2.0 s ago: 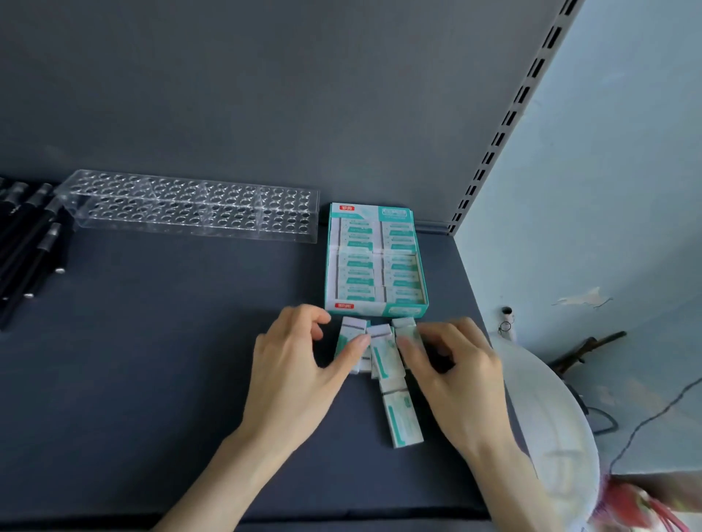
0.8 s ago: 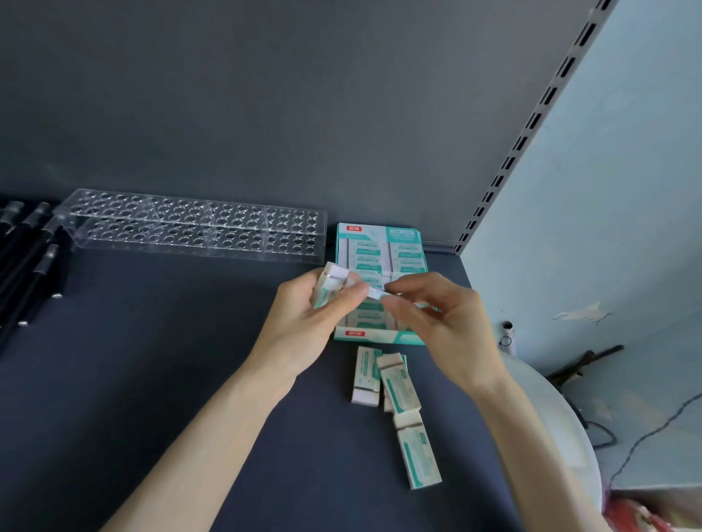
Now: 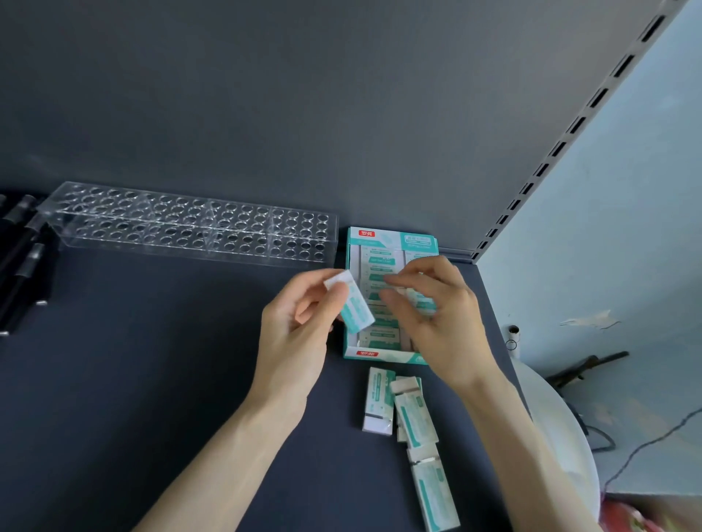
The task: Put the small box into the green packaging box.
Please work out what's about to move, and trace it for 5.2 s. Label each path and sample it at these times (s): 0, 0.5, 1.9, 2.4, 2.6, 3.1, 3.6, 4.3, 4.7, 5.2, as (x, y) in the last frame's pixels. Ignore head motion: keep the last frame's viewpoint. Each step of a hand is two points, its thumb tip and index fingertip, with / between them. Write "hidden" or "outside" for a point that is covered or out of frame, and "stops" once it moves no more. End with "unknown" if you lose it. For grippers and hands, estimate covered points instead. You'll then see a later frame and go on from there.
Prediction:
small white and green eraser box: (351, 302) (385, 304) (426, 300) stops
small white and green eraser box: (415, 414) (415, 414) (415, 414) (393, 441) (396, 457) (340, 364) (321, 306) (328, 309) (315, 308) (353, 305)
small white and green eraser box: (434, 490) (434, 490) (434, 490) (471, 488) (480, 488) (427, 395) (384, 327) (381, 314) stops
left hand: (343, 285)/(350, 278) (368, 304)/(366, 298) (410, 416)/(385, 390) (402, 441)/(389, 411) (400, 448)/(400, 429) (402, 368)/(388, 382) (362, 298)/(351, 335) (366, 310)/(359, 305) (312, 286)/(328, 294) (351, 293)/(351, 286)
right hand: (386, 290)/(383, 280) (398, 323)/(396, 301) (420, 446)/(428, 414) (452, 469)/(460, 444) (462, 469)/(479, 435) (406, 391)/(406, 371) (396, 336)/(399, 313) (392, 321)/(393, 310) (387, 321)/(384, 318) (381, 308)/(377, 295)

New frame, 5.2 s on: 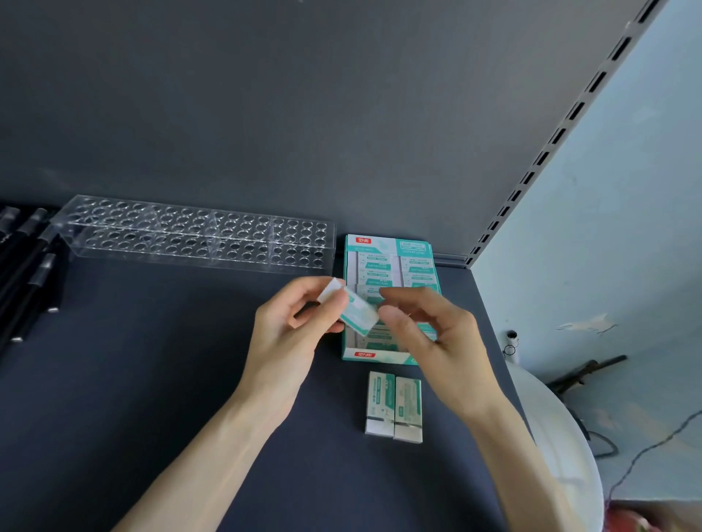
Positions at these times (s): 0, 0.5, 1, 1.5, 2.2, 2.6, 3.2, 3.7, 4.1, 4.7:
small white and green eraser box: (350, 307) (427, 319) stops
small white and green eraser box: (381, 404) (381, 404) (381, 404) (383, 402) (372, 407) (344, 367) (312, 315) (368, 335) (388, 339) (426, 337)
small white and green eraser box: (408, 409) (408, 409) (408, 409) (407, 405) (436, 402) (399, 362) (379, 335) stops
left hand: (348, 296)/(348, 290) (381, 344)/(363, 286) (379, 344)/(353, 285) (396, 421)/(393, 377) (386, 424)/(385, 383) (390, 371)/(389, 367) (318, 315)/(325, 291) (353, 334)/(359, 312) (361, 344)/(361, 317) (369, 348)/(355, 298)
right hand: (377, 309)/(373, 297) (433, 326)/(430, 315) (431, 326)/(421, 320) (402, 408)/(411, 373) (425, 400)/(438, 382) (411, 364)/(405, 356) (396, 349)/(388, 336) (389, 352)/(403, 304) (396, 353)/(401, 318) (437, 353)/(433, 329)

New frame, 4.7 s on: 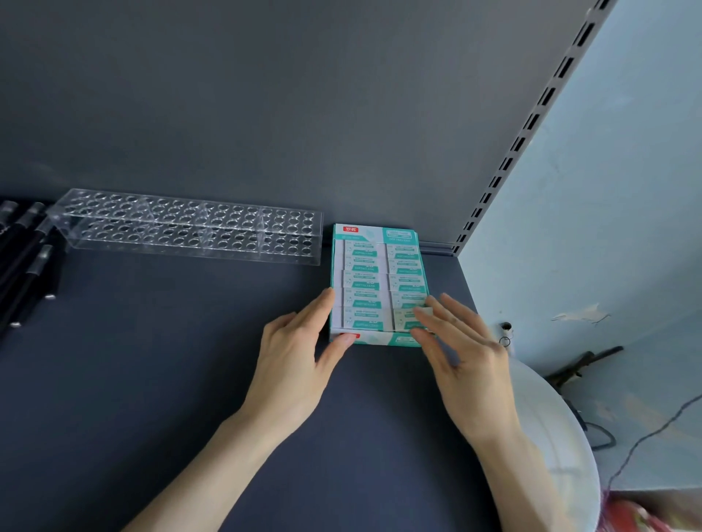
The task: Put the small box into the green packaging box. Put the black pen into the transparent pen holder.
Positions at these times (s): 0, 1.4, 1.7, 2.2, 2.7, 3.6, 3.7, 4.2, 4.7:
black pen: hidden hidden hidden hidden hidden (1, 230) outside outside (34, 202)
left hand: (354, 329)/(341, 282) (263, 336)/(262, 308) (72, 375)/(78, 347) outside outside outside outside outside outside
right hand: (420, 332)/(416, 311) (363, 321)/(366, 298) (195, 350)/(202, 327) outside outside outside outside outside (29, 232)/(0, 220)

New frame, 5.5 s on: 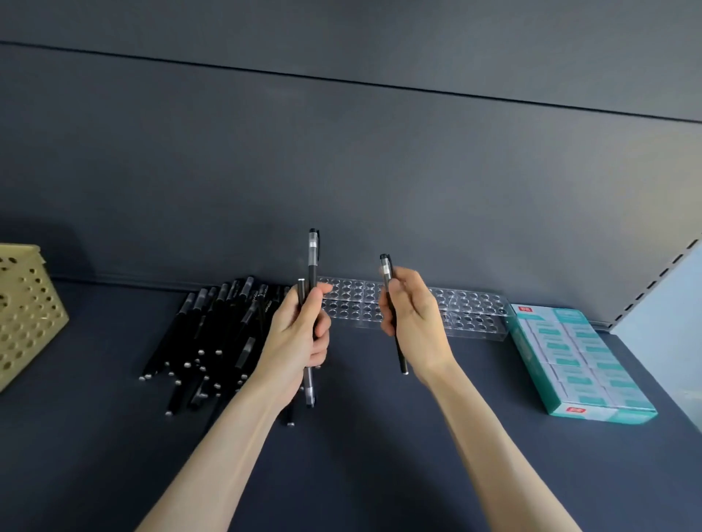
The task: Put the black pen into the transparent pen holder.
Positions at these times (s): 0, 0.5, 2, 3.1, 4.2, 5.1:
black pen: (394, 314) (338, 237) (327, 257) stops
black pen: (313, 280) (284, 276) (356, 240) (338, 261) stops
black pen: (306, 344) (288, 339) (304, 338) (318, 312) (357, 277) (353, 257)
left hand: (318, 287)/(334, 290) (289, 284)/(307, 284) (302, 293)/(318, 298) (296, 288)/(295, 290) (351, 314)/(337, 303) (327, 294)/(318, 281)
right hand: (393, 279)/(376, 275) (346, 221)/(348, 214) (365, 220)/(370, 194) (350, 248)/(349, 232) (359, 255)/(369, 231) (360, 247)/(364, 222)

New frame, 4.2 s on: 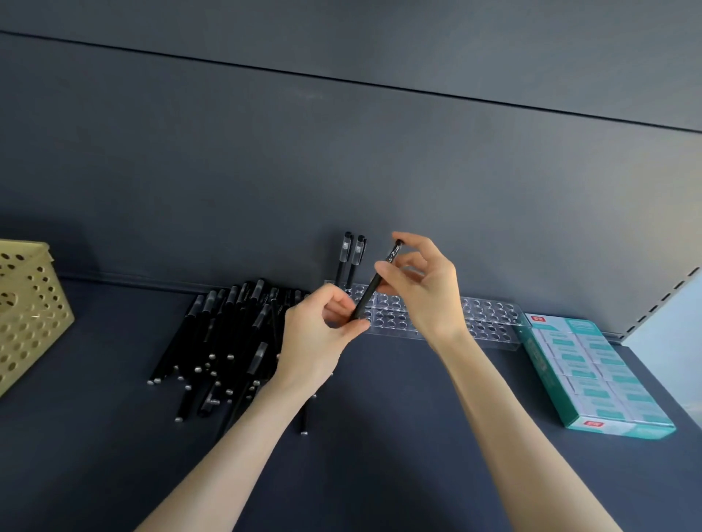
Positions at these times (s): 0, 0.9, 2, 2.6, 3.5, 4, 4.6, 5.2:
black pen: (375, 283) (369, 263) stops
black pen: hidden hidden hidden hidden (282, 332) (382, 306) (407, 367) (402, 266)
black pen: hidden hidden hidden hidden (185, 319) (302, 349) (364, 329) (332, 315)
black pen: hidden hidden hidden hidden (171, 349) (279, 380) (349, 370) (330, 355)
left hand: (368, 320)/(356, 309) (341, 299)/(331, 285) (252, 315)/(245, 307) (223, 323)/(196, 310) (200, 288)/(201, 310) (348, 334)/(335, 348) (398, 320)/(393, 332) (345, 290)/(355, 294)
right hand: (378, 261)/(389, 236) (377, 253)/(381, 227) (324, 307)/(323, 301) (256, 306)/(283, 291) (283, 272)/(277, 275) (428, 276)/(428, 272) (393, 355)/(395, 351) (411, 250)/(421, 215)

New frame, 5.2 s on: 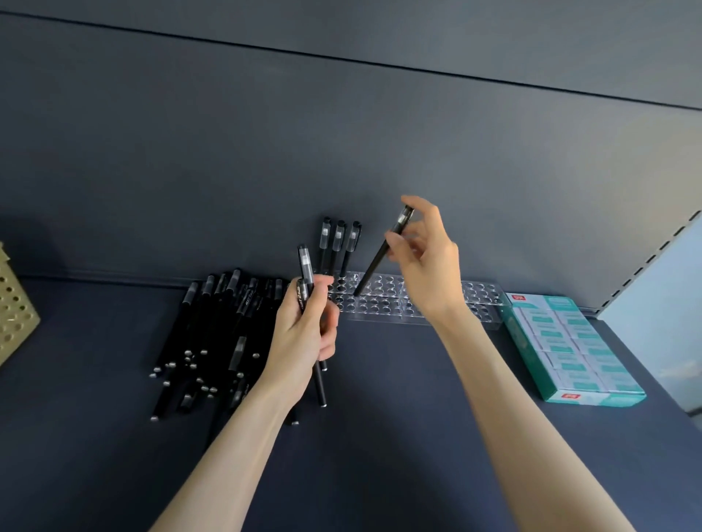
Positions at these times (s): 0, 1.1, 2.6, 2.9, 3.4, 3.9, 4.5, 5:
black pen: (383, 251) (360, 250) stops
black pen: (313, 304) (320, 304) (397, 232) (381, 241) (375, 251) (382, 248) stops
black pen: (313, 344) (318, 348) (328, 342) (330, 320) (330, 311) (364, 293) (407, 236) (390, 250)
left hand: (325, 278)/(336, 281) (338, 287)/(349, 291) (342, 290)/(356, 295) (344, 292)/(354, 272) (333, 293)/(350, 285) (361, 313)/(375, 308) (345, 290)/(304, 263) (343, 287)/(307, 265)
right hand: (392, 234)/(400, 198) (366, 245)/(371, 227) (410, 220)/(424, 192) (390, 229)/(397, 203) (381, 244)/(384, 227) (363, 271)/(368, 254) (419, 219)/(431, 197) (397, 238)/(402, 217)

